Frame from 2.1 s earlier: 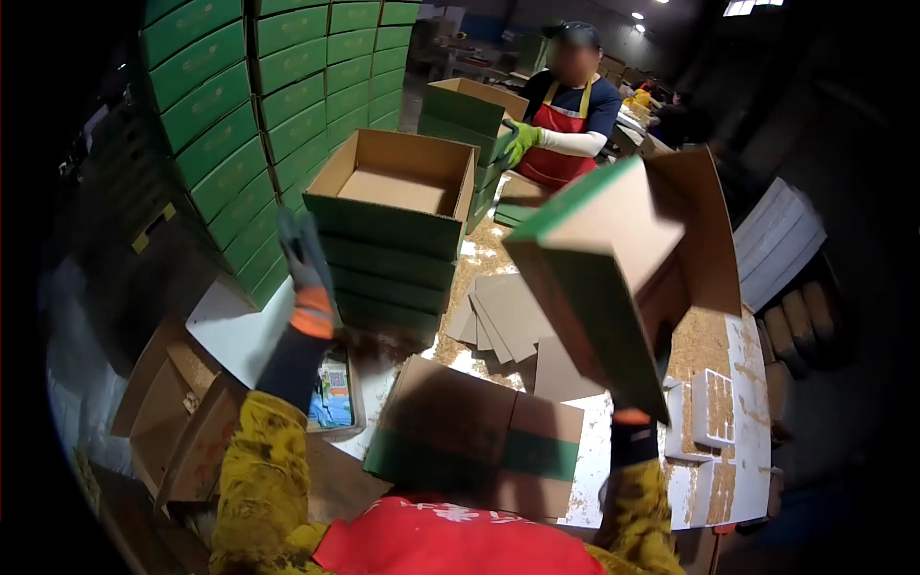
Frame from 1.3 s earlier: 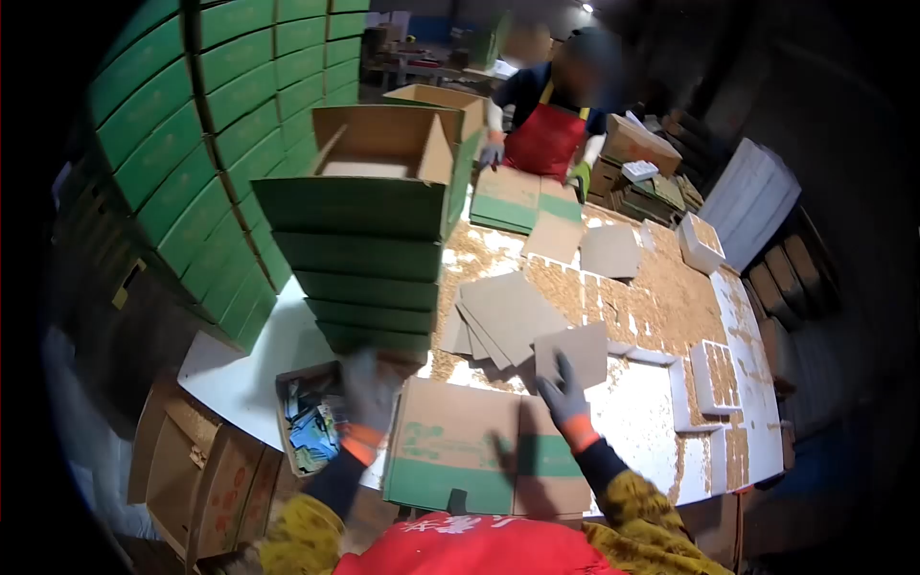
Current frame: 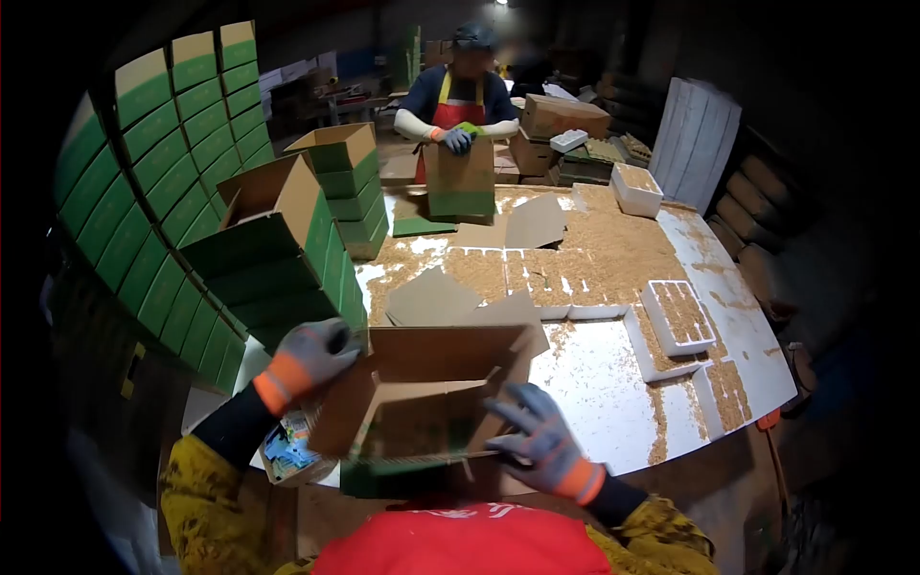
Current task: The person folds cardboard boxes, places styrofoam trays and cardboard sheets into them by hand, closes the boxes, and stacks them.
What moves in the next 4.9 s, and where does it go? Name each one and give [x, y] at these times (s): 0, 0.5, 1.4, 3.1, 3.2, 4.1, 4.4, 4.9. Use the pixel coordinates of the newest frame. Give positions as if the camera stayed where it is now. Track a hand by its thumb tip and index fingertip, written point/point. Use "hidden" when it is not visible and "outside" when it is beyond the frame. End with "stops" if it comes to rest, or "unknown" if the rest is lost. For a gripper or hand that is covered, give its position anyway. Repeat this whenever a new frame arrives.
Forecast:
green and brown cardboard box: [427, 402] [426, 415] [456, 396] [418, 432] [433, 428] [439, 433] stops
styrofoam tray filled with husks: [678, 315] [678, 315] [678, 315] [606, 339] [560, 356] [439, 442] stops
cardboard sheet: [503, 316] [503, 316] [503, 316] [503, 316] [503, 316] [503, 316] [485, 332] [529, 313]
left hand: [362, 352]/[343, 347] [414, 432]/[416, 402] [343, 422]/[330, 390] [353, 422]/[340, 406] [365, 410]/[354, 394] [303, 433]/[281, 435] [290, 432]/[278, 436] [272, 433]/[270, 435]
right hand: [508, 459]/[497, 443] [454, 436]/[444, 391] [519, 369]/[503, 368] [656, 387]/[648, 373] [621, 406]/[622, 384] [487, 427]/[491, 424] [492, 320]/[499, 308] [559, 305]/[559, 300]

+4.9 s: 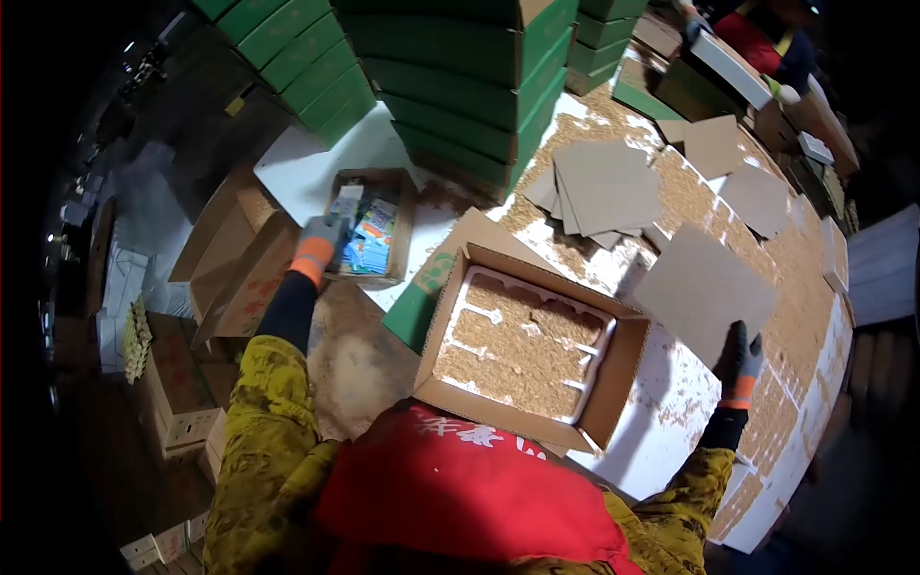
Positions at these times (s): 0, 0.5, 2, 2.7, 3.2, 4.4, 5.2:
green and brown cardboard box: [529, 349] [530, 358] [764, 79] outside stops
green and brown cardboard box: [438, 287] [438, 287] [438, 287] [438, 287] [540, 286] [460, 341] [550, 304]
cardboard sheet: [704, 292] [539, 367] hidden hidden hidden hidden hidden
left hand: [343, 222]/[341, 221] [444, 319]/[441, 268] outside [383, 82]/[368, 51] [441, 239]/[389, 178] [489, 301]/[481, 312] [383, 255]/[405, 221]
right hand: [742, 325]/[742, 316] [614, 409]/[655, 377] [791, 173]/[771, 134] [607, 136]/[641, 129] [674, 378]/[672, 370] [486, 433]/[485, 401] [668, 388]/[647, 358]

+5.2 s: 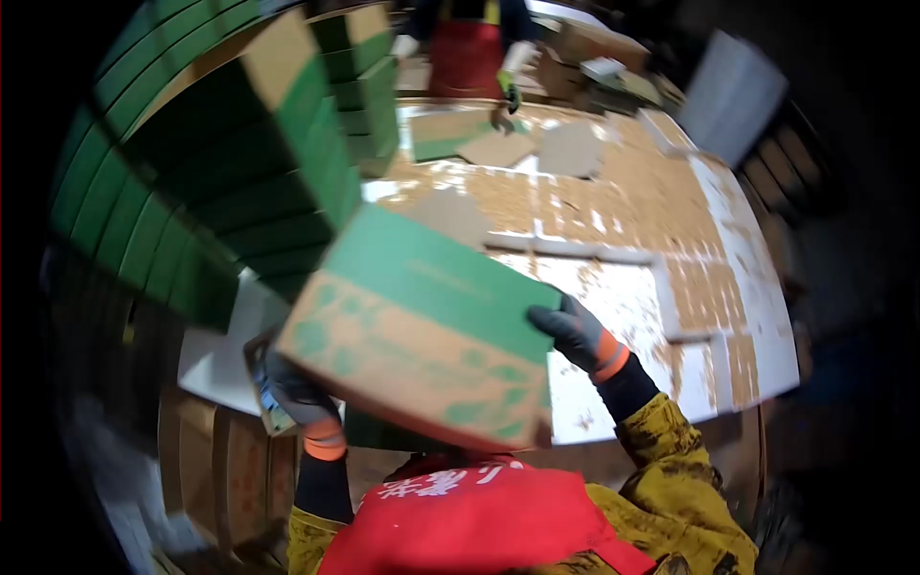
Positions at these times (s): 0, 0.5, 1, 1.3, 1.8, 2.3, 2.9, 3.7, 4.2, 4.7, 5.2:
green and brown cardboard box: [424, 331] [414, 376] [405, 378] [413, 368] [434, 364] [453, 382] [454, 385] [440, 395] [443, 374] [452, 381] [497, 88]
styrofoam tray filled with husks: [704, 295] [704, 295] [662, 351] [625, 399] [560, 333] [435, 377] [447, 386] [447, 386] hidden hidden hidden
cardboard sheet: [448, 218] [448, 218] [448, 218] [448, 218] [448, 218] [448, 218] [436, 232] [466, 337] [439, 382] hidden hidden
left hand: [306, 367]/[307, 339] [337, 364]/[336, 352] [329, 365]/[329, 356] [337, 364]/[339, 349] [377, 355]/[372, 333] [340, 358]/[343, 343] [287, 370]/[279, 369] [361, 389]/[328, 364] [361, 393]/[344, 368] [413, 402]/[387, 382] [164, 217]/[178, 186]
right hand: [530, 321]/[511, 316] [636, 331]/[650, 319] [656, 397]/[676, 380] [651, 428]/[656, 424] [637, 383]/[636, 355] [476, 372]/[491, 324] [466, 247]/[447, 229] [522, 313]/[530, 273] [476, 391]/[454, 378] [489, 360]/[493, 338] [586, 152]/[552, 140]

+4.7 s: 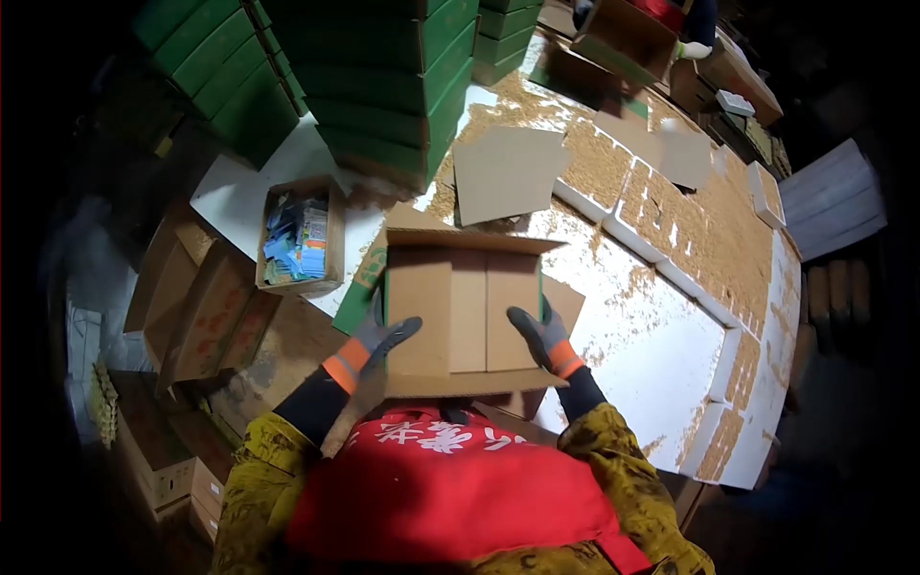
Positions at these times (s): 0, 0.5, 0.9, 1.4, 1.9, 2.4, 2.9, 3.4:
green and brown cardboard box: [464, 316] [678, 64] outside outside stops
green and brown cardboard box: [474, 345] [474, 345] [474, 345] [474, 345] [490, 260] [416, 324] [422, 334] [396, 315]
left hand: [417, 320]/[397, 286] [237, 20]/outside outside [331, 135]/[317, 107] [375, 212]/[339, 171] [382, 268]/[385, 258] [400, 306]/[387, 278] [378, 284]/[326, 232]
right hand: [515, 315]/[528, 294] [737, 167]/[707, 133] outside [537, 158]/[571, 145] [615, 321]/[624, 308] [459, 343]/[483, 269] [501, 441]/[487, 415] [465, 298]/[496, 232]

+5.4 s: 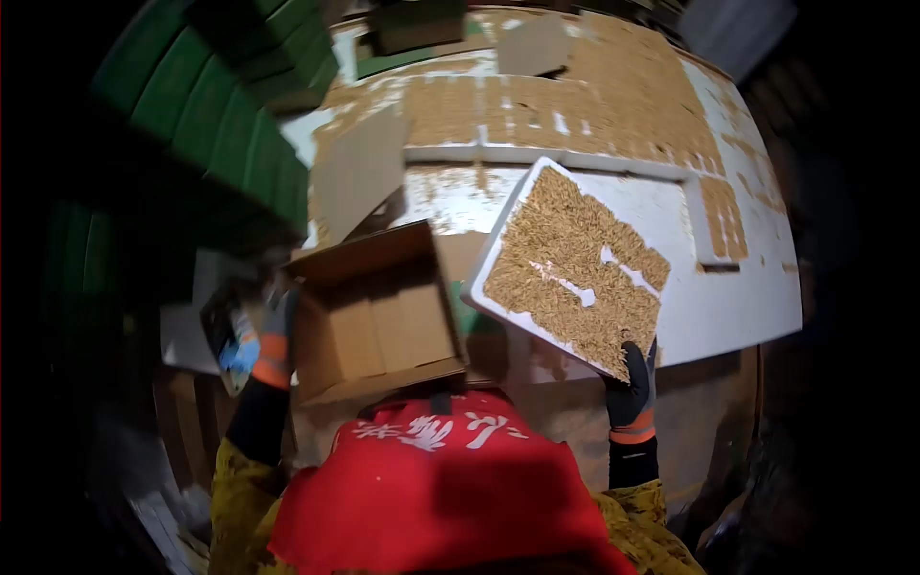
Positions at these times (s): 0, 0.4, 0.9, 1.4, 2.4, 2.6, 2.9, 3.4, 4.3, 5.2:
green and brown cardboard box: [377, 313] [319, 342] [365, 318] [369, 315] [369, 315] [360, 331] [379, 315] [369, 307] outside hidden
styrofoam tray filled with husks: [575, 270] [355, 294] [358, 312] [396, 317] [396, 317] hidden hidden hidden hidden hidden
cardboard sheet: [359, 172] [359, 172] [359, 172] [359, 172] [390, 150] [345, 315] [347, 314] [350, 322] hidden hidden
small printed card: hidden hidden hidden hidden [348, 329] [351, 350] [356, 381] hidden hidden hidden
left hand: [288, 302]/[289, 284] [254, 290]/[277, 277] [275, 289]/[285, 274] [213, 342]/[202, 342] [289, 335]/[296, 312] [267, 339]/[242, 314] [298, 333]/[268, 307] [283, 338]/[279, 308] unknown
right hand: [615, 360]/[624, 336] [418, 351]/[444, 277] [380, 339]/[406, 277] [355, 188]/[339, 158] [467, 184]/[508, 130] [419, 320]/[420, 277] [397, 349]/[369, 310] [431, 305]/[404, 263] outside [184, 94]/[199, 53]

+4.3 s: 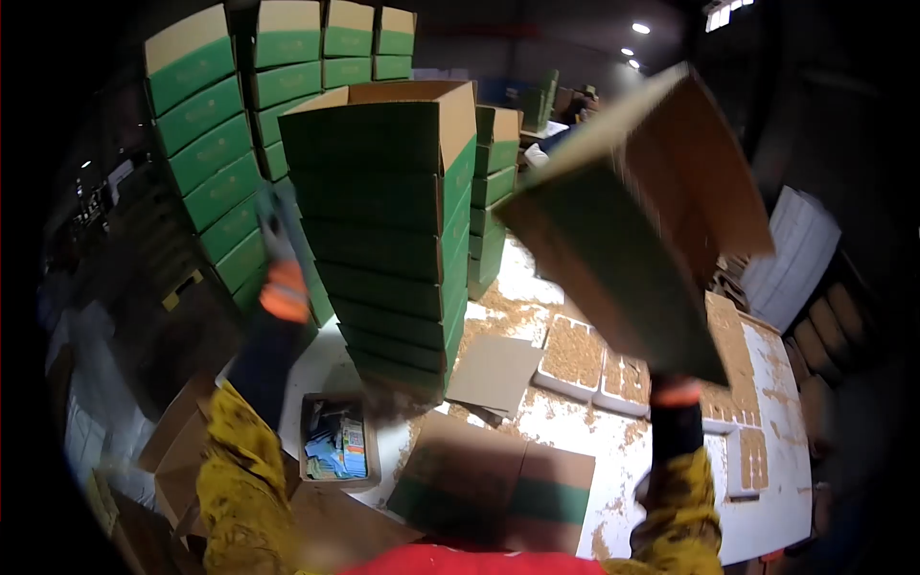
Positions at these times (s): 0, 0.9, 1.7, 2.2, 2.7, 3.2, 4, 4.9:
green and brown cardboard box: [632, 230] [380, 84] [380, 84] [380, 84] [380, 84] [380, 84] [380, 84] hidden
green and brown cardboard box: [492, 486] [492, 486] [538, 488] [505, 485] [514, 485] [505, 483] [505, 437] [459, 479]
styrofoam tray filled with husks: [628, 377] [628, 377] [628, 377] [628, 377] [628, 377] [628, 377] [628, 377] [628, 429]
left hand: [269, 203]/[277, 182] [323, 226]/[302, 196] [484, 451]/[478, 419] [479, 429]/[477, 425] [497, 484]/[488, 469] [441, 452]/[410, 432] [410, 419]/[402, 403] [426, 435]/[419, 429]
right hand: [690, 314]/[675, 295] [496, 273]/[509, 246] [607, 499]/[609, 488] [548, 502]/[553, 464] [565, 549]/[559, 526] [545, 465]/[559, 428] [569, 480]/[581, 456] [629, 471]/[634, 453]

